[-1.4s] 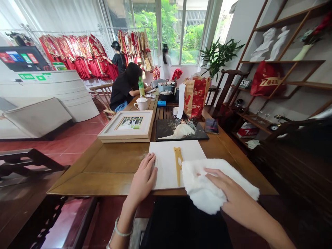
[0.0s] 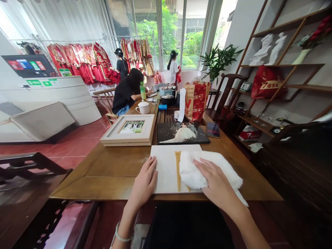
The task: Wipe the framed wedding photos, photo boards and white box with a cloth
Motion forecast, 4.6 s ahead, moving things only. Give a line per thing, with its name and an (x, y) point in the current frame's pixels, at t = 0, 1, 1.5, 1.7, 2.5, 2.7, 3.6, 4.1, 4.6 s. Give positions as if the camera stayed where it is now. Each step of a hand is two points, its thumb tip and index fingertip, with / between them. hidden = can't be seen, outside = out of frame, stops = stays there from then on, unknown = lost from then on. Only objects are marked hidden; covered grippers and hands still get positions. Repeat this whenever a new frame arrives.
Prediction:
white cloth: (209, 171) (180, 177) (173, 155) (177, 169) (182, 158) (189, 186) (216, 190) (201, 152) (218, 192)
left hand: (156, 171)/(157, 160) (153, 170)/(158, 160) (154, 168)/(152, 157) (153, 167)/(149, 154) (157, 171)/(157, 159) stops
right hand: (211, 185)/(192, 164) (177, 195)/(164, 181) (167, 166)/(161, 158) (171, 181)/(162, 171) (182, 173)/(170, 159) (193, 208)/(174, 191) (224, 212)/(196, 181) (200, 162)/(189, 148) (228, 215)/(199, 192)

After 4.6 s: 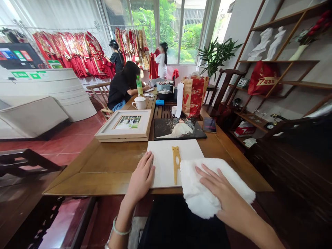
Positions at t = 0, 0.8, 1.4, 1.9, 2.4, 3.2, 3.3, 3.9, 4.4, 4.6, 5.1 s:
white cloth: (214, 185) (213, 182) (197, 147) (209, 181) (194, 158) (186, 151) (185, 156) (186, 161) (183, 159) (187, 173) (178, 154)
right hand: (222, 207)/(195, 186) (218, 200)/(195, 180) (196, 157)/(186, 141) (216, 198)/(190, 172) (188, 170)/(179, 155) (179, 160)/(173, 147) (180, 167)/(172, 154) (186, 173)/(173, 158) (180, 173)/(168, 159) (190, 187)/(170, 170) (175, 167)/(165, 154)

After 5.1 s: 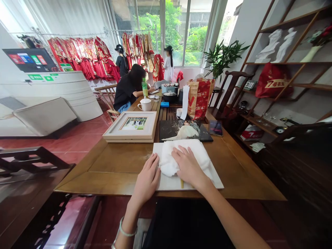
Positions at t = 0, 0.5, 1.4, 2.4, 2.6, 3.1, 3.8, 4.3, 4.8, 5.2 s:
white cloth: (184, 156) (186, 168) (186, 175) (211, 176) (205, 158) (213, 177) (213, 181) (195, 153) (200, 180) (192, 147)
right hand: (181, 169)/(171, 156) (186, 182)/(171, 166) (182, 188)/(169, 171) (216, 194)/(193, 169) (205, 170)/(192, 152) (220, 193)/(196, 168) (217, 199)/(193, 171) (192, 160)/(183, 148) (203, 194)/(184, 171) (190, 156)/(181, 145)

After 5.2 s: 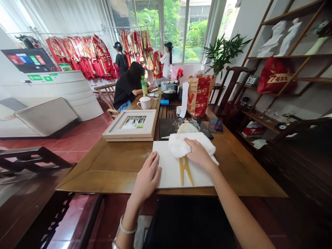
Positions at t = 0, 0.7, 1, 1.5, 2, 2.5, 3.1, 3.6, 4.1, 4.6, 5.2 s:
white cloth: (191, 145) (202, 147) (204, 152) (207, 168) (188, 147) (189, 179) (182, 172) (183, 153) (193, 176) (192, 165) (192, 153)
right hand: (190, 154)/(180, 143) (205, 156)/(194, 146) (205, 163)/(191, 150) (212, 181)/(193, 162) (185, 156)/(176, 148) (193, 197)/(173, 178) (177, 188)/(163, 168) (181, 165)/(168, 155) (197, 190)/(174, 176) (191, 182)/(173, 166) (191, 167)/(176, 154)

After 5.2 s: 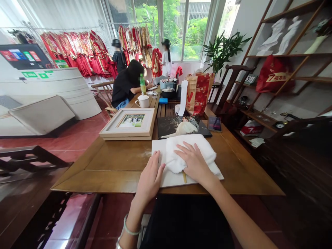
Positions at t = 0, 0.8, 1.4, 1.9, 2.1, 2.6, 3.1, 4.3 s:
white cloth: (190, 152) (206, 149) (206, 160) (202, 172) (195, 163) (189, 176) (184, 173) (188, 154)
right hand: (189, 166)/(174, 153) (208, 162)/(193, 146) (210, 175)/(189, 158) (201, 187)/(179, 171) (194, 178)/(175, 163) (188, 195)/(167, 182) (183, 195)/(161, 182) (190, 167)/(172, 155)

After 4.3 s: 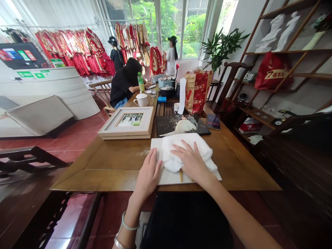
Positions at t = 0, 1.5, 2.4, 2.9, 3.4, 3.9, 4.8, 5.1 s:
white cloth: (187, 152) (219, 184) (195, 181) (179, 148) (203, 148) (211, 165) (212, 170) (198, 144)
right hand: (190, 165)/(171, 154) (231, 209)/(197, 179) (201, 203)/(173, 182) (178, 159)/(165, 149) (200, 160)/(187, 146) (214, 183)/(193, 162) (214, 188)/(191, 167) (197, 154)/(184, 142)

